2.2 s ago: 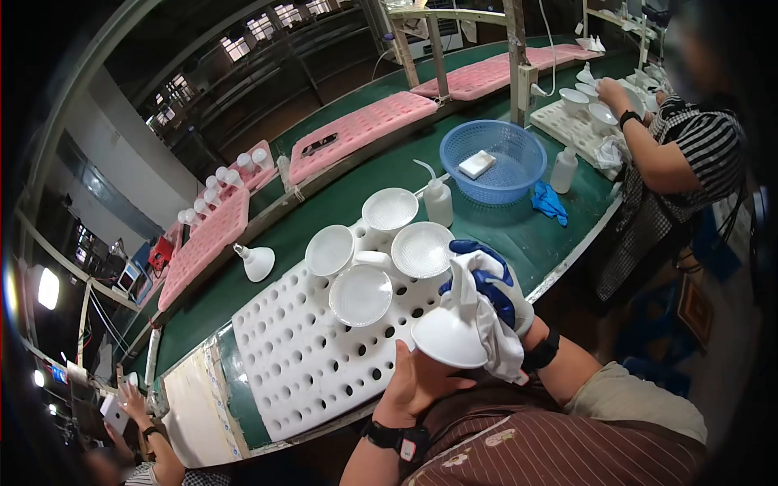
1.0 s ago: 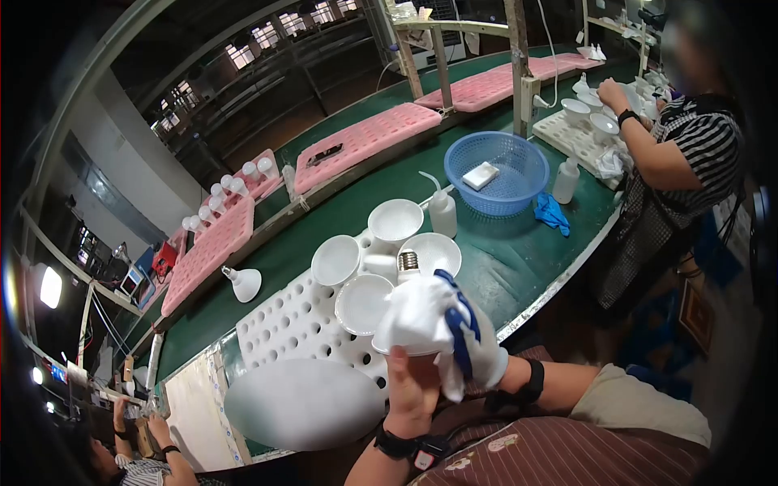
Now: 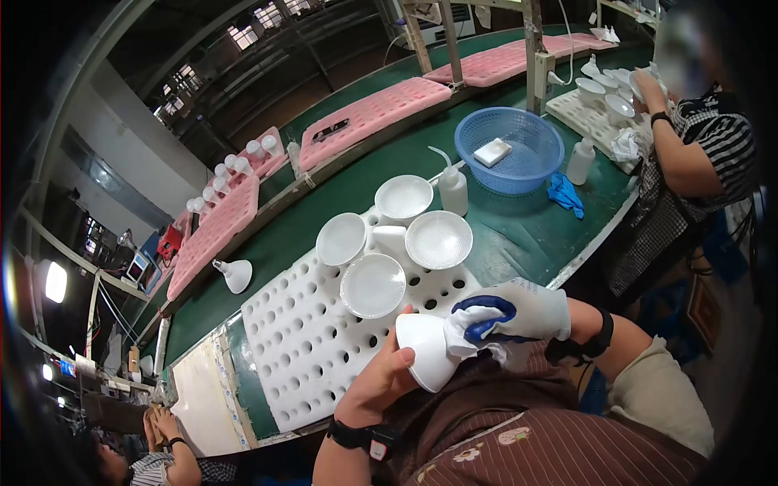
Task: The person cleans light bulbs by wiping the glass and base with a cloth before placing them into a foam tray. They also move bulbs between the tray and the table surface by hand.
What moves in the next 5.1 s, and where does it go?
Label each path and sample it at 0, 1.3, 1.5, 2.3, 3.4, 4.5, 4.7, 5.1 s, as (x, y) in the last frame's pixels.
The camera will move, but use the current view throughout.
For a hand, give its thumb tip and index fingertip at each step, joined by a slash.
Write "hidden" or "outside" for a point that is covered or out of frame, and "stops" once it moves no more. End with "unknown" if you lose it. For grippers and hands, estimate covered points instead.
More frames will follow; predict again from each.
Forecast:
white cone-shaped light bulb: (428, 347) (446, 325) (431, 325) (362, 336) (455, 320) (397, 357) (395, 356) (426, 341)
white wiping cloth: (472, 335) (479, 293) (501, 276) (537, 307) (485, 332) (510, 332) (507, 333) (487, 347)
left hand: (412, 349)/(406, 311) (475, 370)/(475, 361) (465, 374)/(465, 359) (414, 366)/(413, 354) (422, 360)/(402, 319) (350, 375)/(400, 313) (342, 375)/(397, 314) (400, 362)/(410, 310)
right hand: (480, 341)/(456, 308) (465, 248)/(452, 217) (501, 209)/(478, 190) (529, 245)/(522, 243) (485, 337)/(467, 275) (503, 279)/(487, 270) (501, 282)/(485, 270) (472, 332)/(457, 294)

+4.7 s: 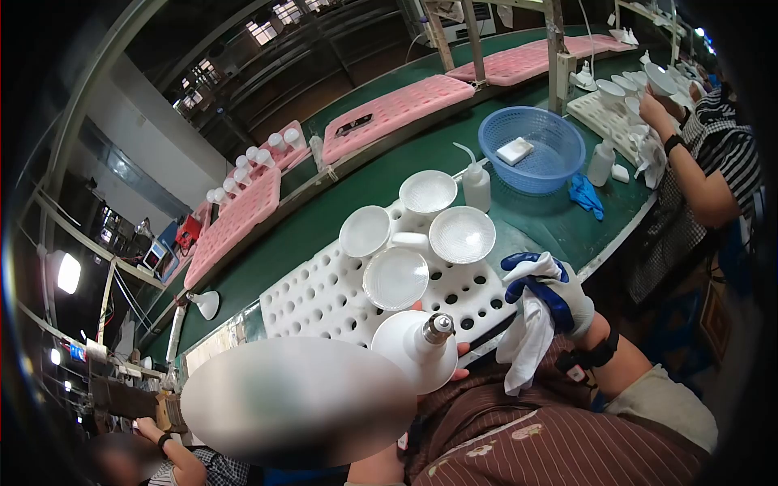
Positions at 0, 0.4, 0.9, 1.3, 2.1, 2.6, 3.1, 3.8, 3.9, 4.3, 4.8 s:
white cone-shaped light bulb: (417, 347) (448, 334) (476, 329) (477, 315) (459, 326) (398, 346) (285, 243) (275, 246) stops
white cone-shaped light bulb: (396, 278) (396, 278) (396, 278) (396, 278) (396, 278) (396, 278) (396, 278) (396, 278) (396, 278) (396, 278) (421, 270)
white wiping cloth: (528, 328) (508, 341) (522, 359) (524, 317) (529, 309) (519, 317) (543, 305) (543, 296) (540, 297) (540, 295) (544, 302)
left hand: (364, 365)/(420, 306) (422, 353)/(432, 303) (422, 324)/(424, 296) (412, 327)/(411, 306) (411, 302)/(420, 318) (380, 314)/(403, 306) (259, 251)/(263, 256) (286, 315)/(267, 315) (299, 330)/(276, 325) (310, 331)/(292, 322) (412, 277)/(417, 272)
right hand: (524, 277)/(508, 265) (495, 325)/(480, 287) (502, 324)/(486, 308) (518, 287)/(510, 276) (542, 255)/(518, 248) (507, 265)/(501, 252) (535, 269)/(535, 253) (536, 271)/(534, 254) (535, 275)/(535, 254) (533, 274)/(531, 260) (530, 271)/(530, 254)

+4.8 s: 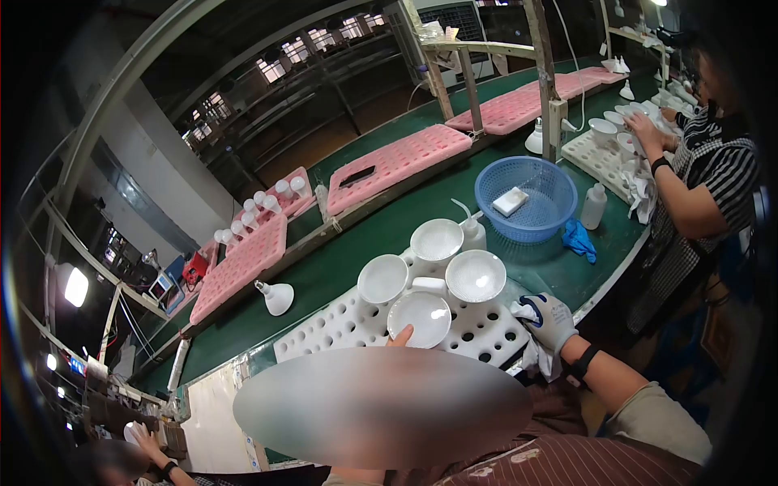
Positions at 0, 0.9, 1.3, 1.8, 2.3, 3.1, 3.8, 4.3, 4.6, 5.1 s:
white cone-shaped light bulb: (419, 321) (431, 377) (439, 377) (422, 374) (420, 378) stops
white wiping cloth: (537, 346) (446, 384) (487, 383) (457, 382) (456, 384) stops
left hand: (411, 327)/(416, 322) (442, 395)/(428, 352) (437, 397)/(415, 354) (412, 380)/(415, 356) (407, 382)/(415, 361) (408, 381)/(413, 362) (402, 360)/(414, 353) (405, 384)/(412, 359) (408, 384)/(417, 361) (409, 383)/(419, 356)
right hand: (523, 318)/(524, 302) (439, 377)/(430, 329) (473, 341)/(461, 327) (442, 368)/(431, 344) (440, 372)/(432, 347) stops

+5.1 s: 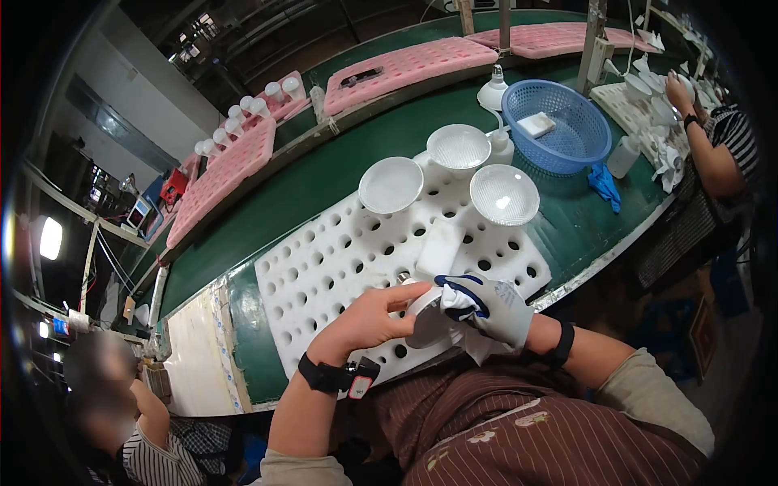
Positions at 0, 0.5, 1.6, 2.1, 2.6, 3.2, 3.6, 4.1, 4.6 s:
white wiping cloth: (469, 330) (460, 327) (472, 327) (470, 326) (469, 326) (470, 327) (471, 326) (473, 323) (451, 393)
left hand: (419, 319)/(431, 284) (418, 317)/(434, 289) (407, 340)/(408, 292) (410, 334)/(416, 292) (411, 327)/(419, 291) (409, 334)/(419, 293) (413, 320)/(429, 285) (410, 311)/(419, 279) (457, 342)/(457, 329)
right hand: (455, 314)/(442, 278) (455, 319)/(438, 282) (456, 305)/(442, 278) (457, 308)/(444, 278) (457, 310)/(443, 278) (455, 314)/(441, 279) (457, 310)/(441, 278) (461, 304)/(444, 276) (471, 385)/(443, 373)

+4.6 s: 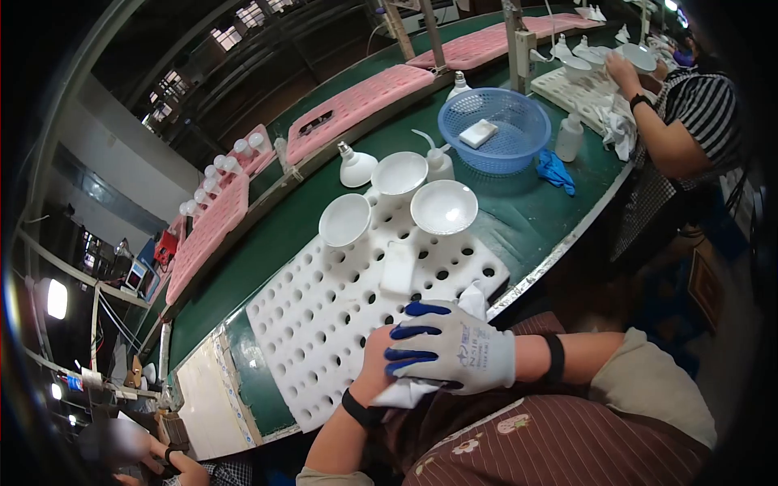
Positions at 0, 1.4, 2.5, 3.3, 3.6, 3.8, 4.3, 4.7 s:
white cone-shaped light bulb: hidden (408, 352) (398, 319) (416, 328) (417, 333) (415, 337) (417, 347) (386, 331)
white wiping cloth: (411, 389) (470, 315) (463, 349) (444, 334) (445, 338) (440, 344) (445, 345) (485, 304)
left hand: (422, 347)/(421, 335) (391, 334)/(418, 318) (443, 345)/(441, 342) (402, 352)/(387, 306) (403, 355)/(390, 304) (399, 346)/(389, 306) (409, 383)/(389, 305) (394, 365)/(347, 298)
right hand: (431, 380)/(397, 371) (444, 293)/(438, 283) (424, 337)/(414, 313) (439, 338)/(439, 316) (440, 339)/(440, 319) (439, 346)/(440, 324) (447, 355)/(438, 332) (458, 301)/(439, 272)

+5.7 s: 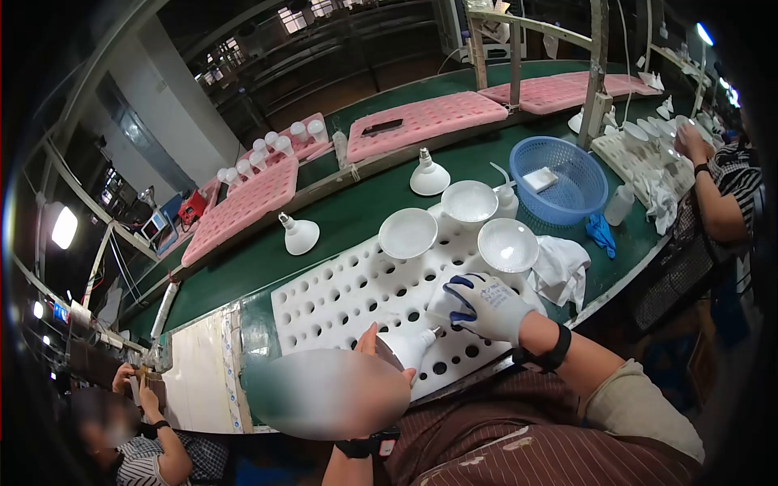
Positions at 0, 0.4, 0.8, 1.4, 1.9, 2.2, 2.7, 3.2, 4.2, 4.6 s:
white cone-shaped light bulb: (406, 349) (402, 354) (407, 353) (406, 353) (419, 353) (419, 356) (425, 355) (426, 350) (434, 344) (430, 350)
white sponge block: (445, 299) (451, 303) (463, 305) (412, 343) (429, 340) (419, 341) hidden hidden (454, 329) (444, 336)
left hand: (412, 375)/(373, 327) (418, 387)/(372, 328) (420, 388)/(377, 324) (428, 381)/(381, 327) (433, 386)/(389, 327) (435, 385)/(394, 330) (433, 383)/(394, 325) (441, 374)/(397, 322) (451, 370)/(400, 322) (443, 374)/(403, 319)
right hand: (453, 318)/(448, 287) (452, 327)/(448, 296) (470, 307)/(460, 279) (438, 377)/(417, 343) (453, 365)/(428, 332) (454, 376)/(430, 346) (466, 362)/(435, 337) (469, 353)/(450, 328) (469, 351)/(455, 318) (465, 354)/(448, 324)

